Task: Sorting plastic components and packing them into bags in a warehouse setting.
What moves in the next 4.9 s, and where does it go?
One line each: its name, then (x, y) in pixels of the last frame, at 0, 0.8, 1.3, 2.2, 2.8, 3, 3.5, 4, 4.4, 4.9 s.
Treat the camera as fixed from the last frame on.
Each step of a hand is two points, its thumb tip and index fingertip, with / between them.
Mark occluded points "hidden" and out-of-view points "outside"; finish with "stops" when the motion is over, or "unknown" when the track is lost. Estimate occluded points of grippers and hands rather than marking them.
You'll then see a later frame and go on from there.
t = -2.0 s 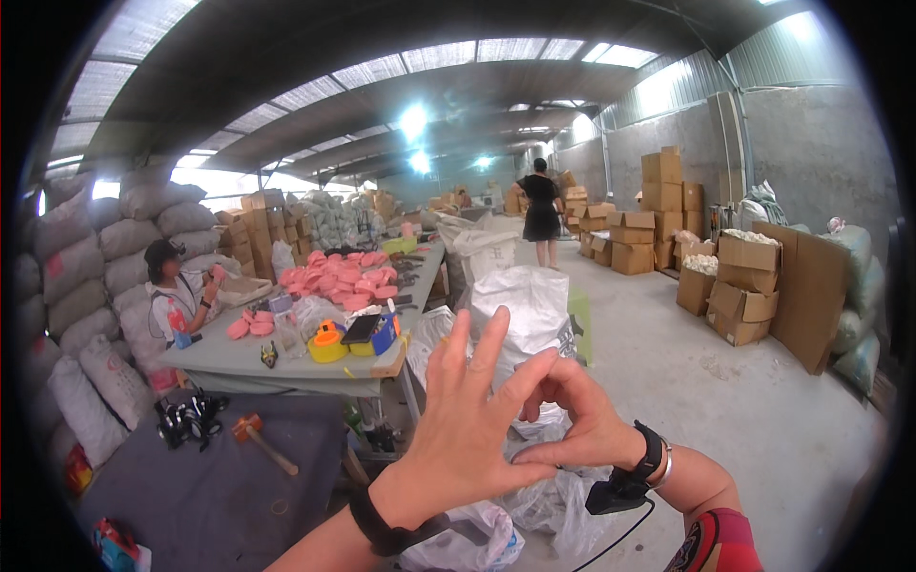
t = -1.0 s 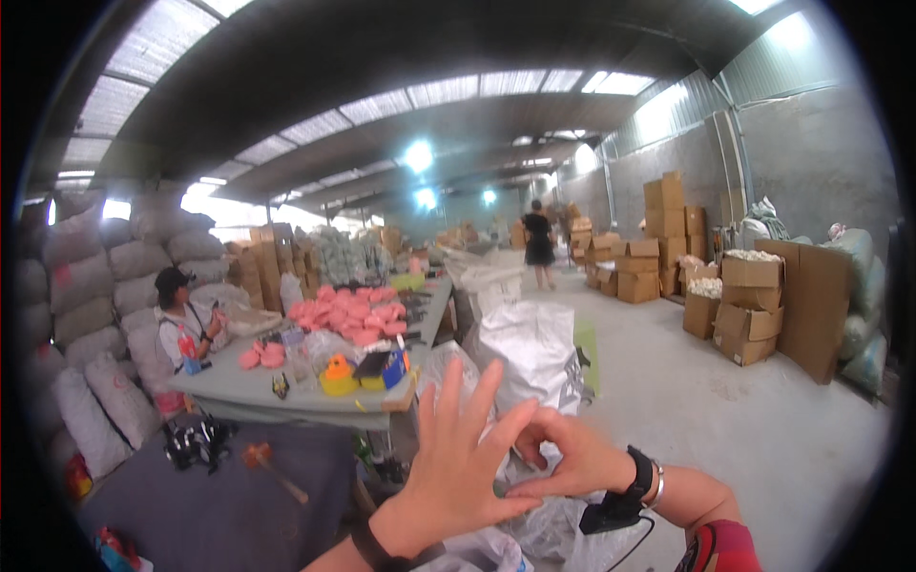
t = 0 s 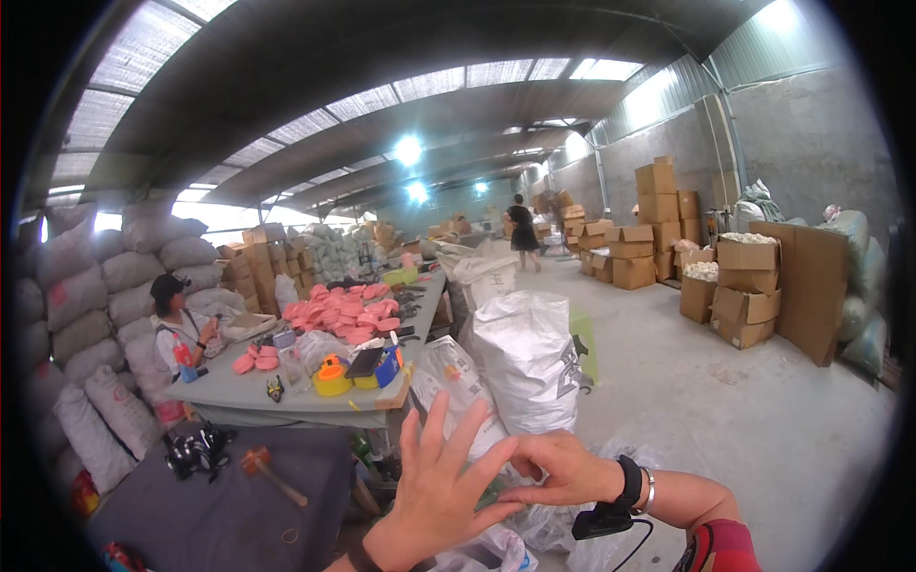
left hand: (514, 503)/(515, 443) (508, 523)/(504, 461) (464, 544)/(447, 493) unknown
right hand: (507, 501)/(499, 459) (504, 516)/(498, 475) (509, 528)/(487, 494) outside outside outside outside outside outside outside

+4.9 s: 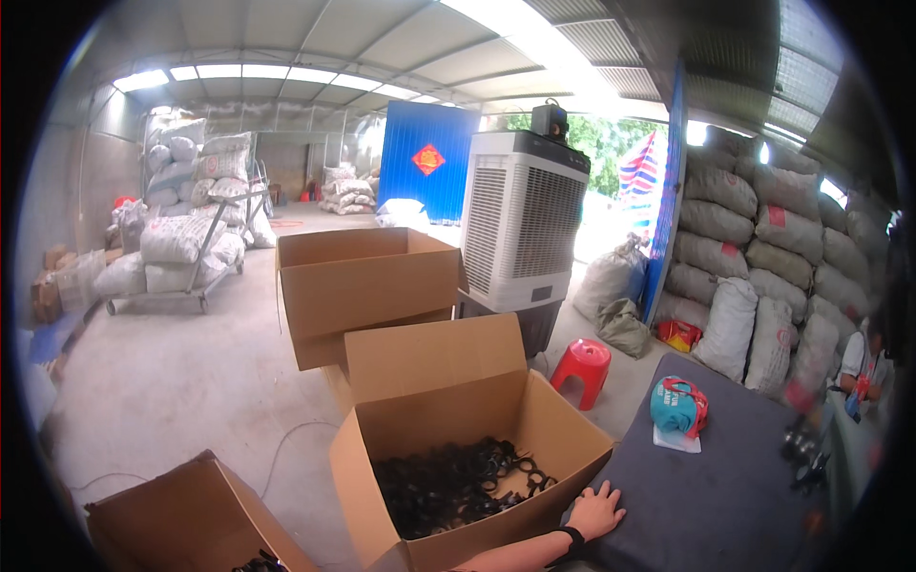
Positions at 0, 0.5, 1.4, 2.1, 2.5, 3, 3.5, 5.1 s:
left hand: (621, 511)/(614, 493) (618, 516)/(608, 503) (606, 500)/(598, 481) (615, 496)/(608, 475) (588, 480)/(574, 466) (563, 476)/(556, 466) (550, 466)/(557, 461) (588, 507)/(580, 495)

